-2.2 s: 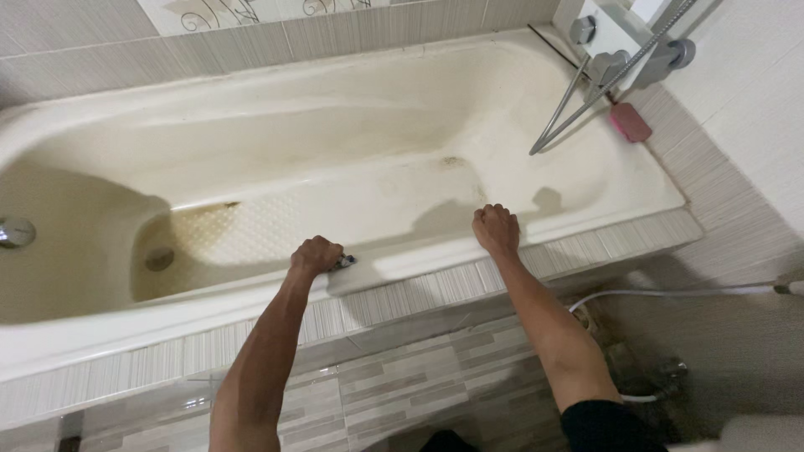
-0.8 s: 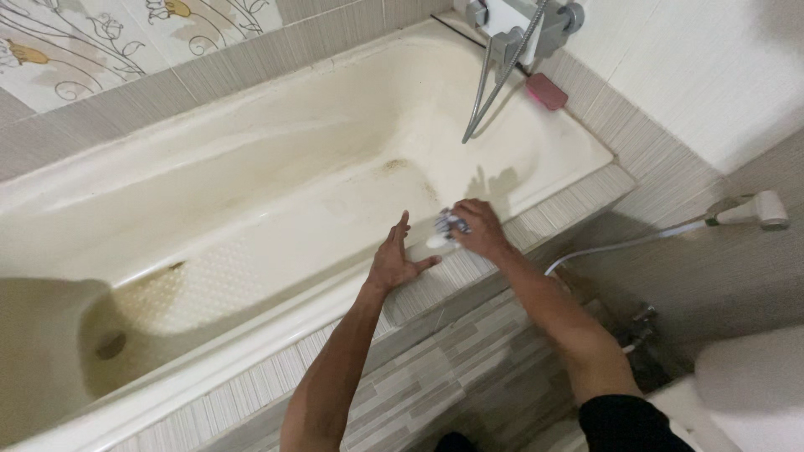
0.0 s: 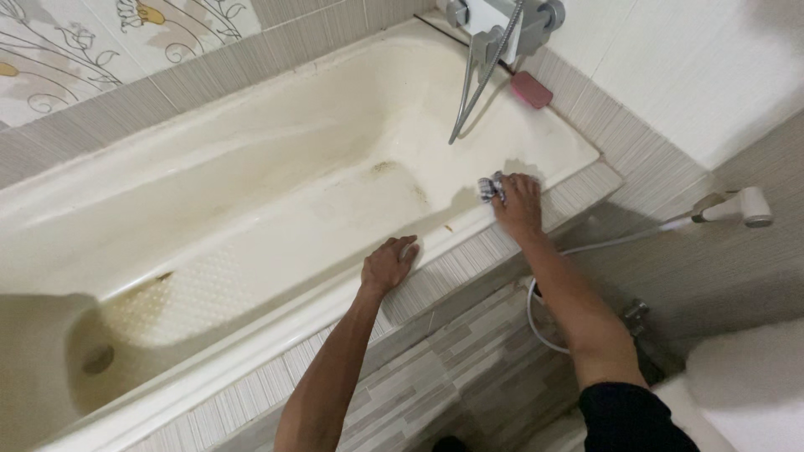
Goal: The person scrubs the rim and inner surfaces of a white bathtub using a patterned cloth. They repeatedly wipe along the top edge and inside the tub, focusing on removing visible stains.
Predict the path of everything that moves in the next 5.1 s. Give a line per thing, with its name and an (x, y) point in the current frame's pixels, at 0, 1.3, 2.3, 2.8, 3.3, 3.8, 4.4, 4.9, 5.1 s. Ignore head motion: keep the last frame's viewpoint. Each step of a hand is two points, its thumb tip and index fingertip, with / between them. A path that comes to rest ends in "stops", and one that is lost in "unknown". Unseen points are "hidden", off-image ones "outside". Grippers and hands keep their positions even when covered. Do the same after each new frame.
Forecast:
blue-and-white patterned cloth: (492, 188) (521, 159) (520, 162) (476, 198) (427, 226) (429, 244) (398, 257) (335, 280) (338, 270)
left hand: (415, 246)/(412, 236) (423, 241)/(426, 227) (440, 251)/(444, 230) (439, 250)/(434, 218) (434, 254)/(422, 202) (438, 257)/(438, 228) (405, 261)/(396, 246) (352, 295)/(325, 263) (361, 281)/(326, 247)
right hand: (492, 199)/(499, 178) (520, 171)/(539, 151) (513, 175)/(535, 154) (474, 214)/(490, 190) (421, 232)/(426, 211) (425, 221)/(434, 184) (401, 239)/(399, 230) (321, 294)/(318, 255) (328, 284)/(317, 258)

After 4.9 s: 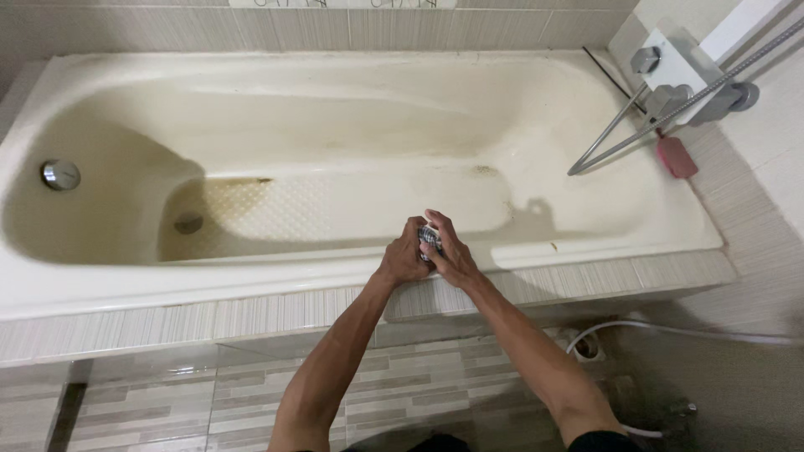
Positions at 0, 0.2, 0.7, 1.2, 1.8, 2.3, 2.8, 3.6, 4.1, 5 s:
blue-and-white patterned cloth: (430, 240) (434, 233) (438, 242) (404, 247) (316, 260) (366, 250) (420, 246) hidden hidden hidden
left hand: (434, 261)/(423, 223) (444, 253)/(429, 209) (450, 258)/(440, 204) (399, 278)/(398, 226) (311, 235)/(320, 230) (327, 220)/(331, 236) (330, 226)/(330, 240) (353, 226)/(355, 230) (458, 224)/(454, 230) (262, 241)/(262, 264)
right hand: (421, 244)/(427, 212) (426, 240)/(424, 214) (441, 239)/(437, 235) (402, 257)/(396, 242) (305, 278)/(315, 255) (368, 259)/(373, 248) (422, 245)/(432, 242) (344, 276)/(349, 249) (435, 261)/(446, 239) (261, 287)/(266, 253)

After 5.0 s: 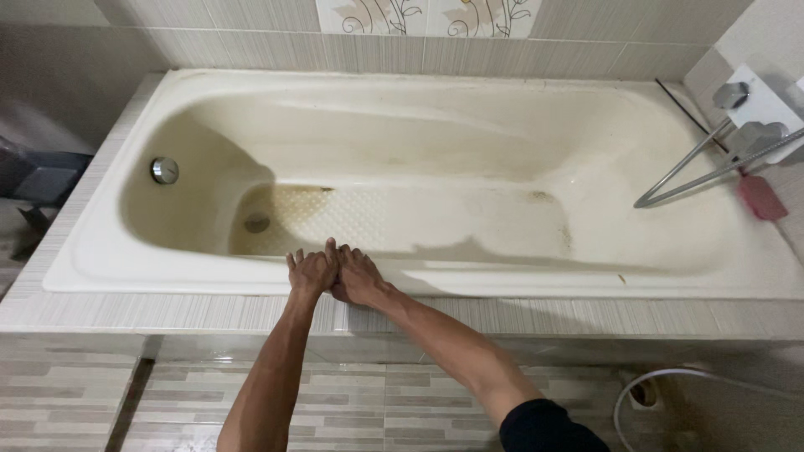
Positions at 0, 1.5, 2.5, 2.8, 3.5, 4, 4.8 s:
blue-and-white patterned cloth: hidden (562, 266) (562, 261) (567, 253) (584, 264) (704, 257) (761, 238)
left hand: (333, 243)/(328, 265) (575, 242)/(563, 251) (582, 258)/(578, 238) (586, 253)/(576, 236) (570, 273)/(561, 245) (547, 264)/(529, 258) (559, 251)/(533, 249)
right hand: (330, 286)/(337, 255) (553, 267)/(566, 255) (553, 264)/(571, 247) (553, 262)/(570, 247) (573, 262)/(581, 242) (688, 271)/(685, 259) (734, 243)/(758, 228)

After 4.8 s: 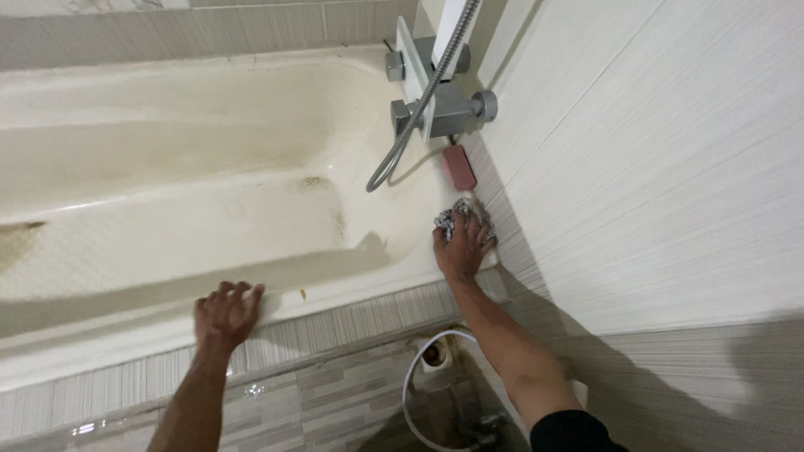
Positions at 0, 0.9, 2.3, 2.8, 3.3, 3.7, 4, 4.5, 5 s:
blue-and-white patterned cloth: (460, 221) (456, 220) (313, 292) (141, 324) (188, 308) (292, 290) (142, 323) (135, 322) (330, 289)
left hand: (260, 290)/(247, 288) (326, 290)/(308, 292) (309, 306)/(300, 283) (111, 339)/(108, 338) (192, 303)/(182, 323) (280, 302)/(271, 286) (125, 331)/(115, 323) (130, 334)/(116, 331) (333, 294)/(321, 284)
right hand: (440, 232)/(457, 212) (434, 236)/(446, 216) (325, 283)/(331, 276) (332, 280)/(331, 275) (337, 280)/(338, 280) (341, 277)/(344, 279) stops

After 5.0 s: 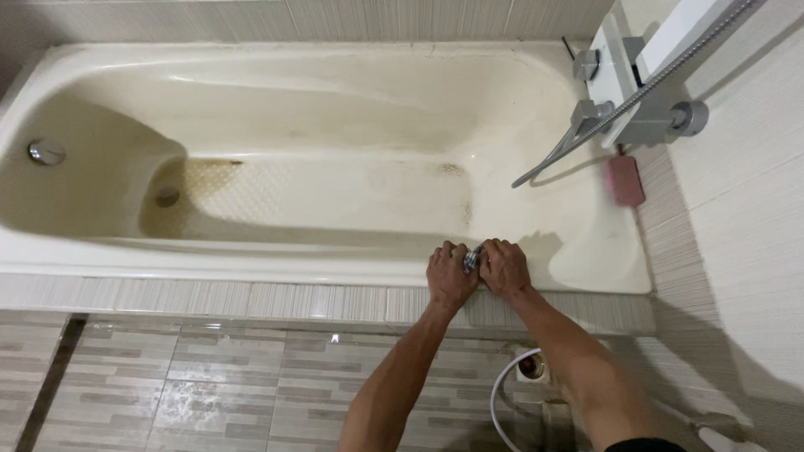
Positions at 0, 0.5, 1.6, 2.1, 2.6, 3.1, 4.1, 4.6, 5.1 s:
blue-and-white patterned cloth: (472, 259) (344, 244) (306, 243) (417, 253) (410, 240) (341, 241) (264, 246) (233, 236) (179, 241)
left hand: (474, 264)/(465, 252) (338, 251)/(331, 245) (305, 248)/(290, 242) (417, 267)/(405, 253) (417, 252)/(401, 242) (338, 253)/(327, 239) (274, 256)/(252, 241) (232, 247)/(212, 233) (194, 248)/(162, 240)
right hand: (486, 253)/(487, 251) (487, 251)/(489, 254) (483, 252)/(486, 255) (481, 257)/(486, 260) (424, 259)/(429, 261) (414, 265)/(427, 258) (307, 259)/(334, 253) stops

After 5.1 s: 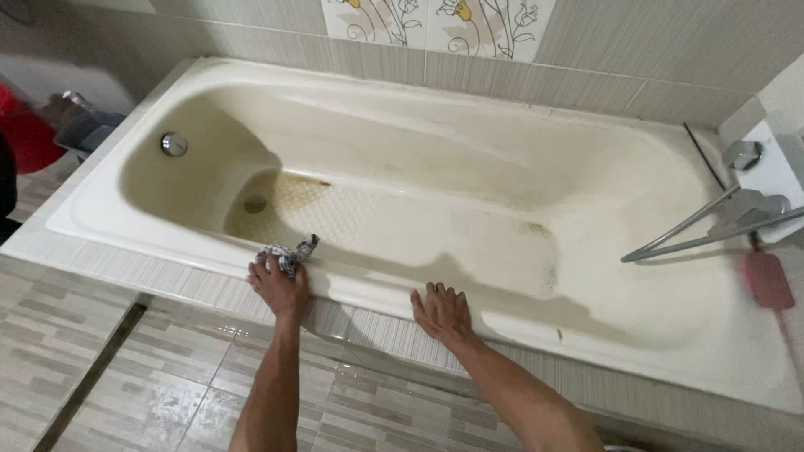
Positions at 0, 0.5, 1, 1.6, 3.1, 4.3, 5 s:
blue-and-white patterned cloth: (288, 257) (289, 275) (335, 288) (427, 322) (582, 364) (580, 362) (574, 362)
left hand: (299, 267)/(273, 253) (301, 281)/(274, 275) (360, 305)/(328, 294) (466, 354)/(435, 321) (601, 399)/(561, 339) (594, 401)/(554, 333) (582, 403)/(547, 332)
right hand: (413, 296)/(431, 295) (412, 297)/(429, 296) (410, 294)/(424, 296) (446, 323)/(436, 310) (604, 343)/(602, 341) (605, 345)/(601, 336) (596, 386)/(583, 365)

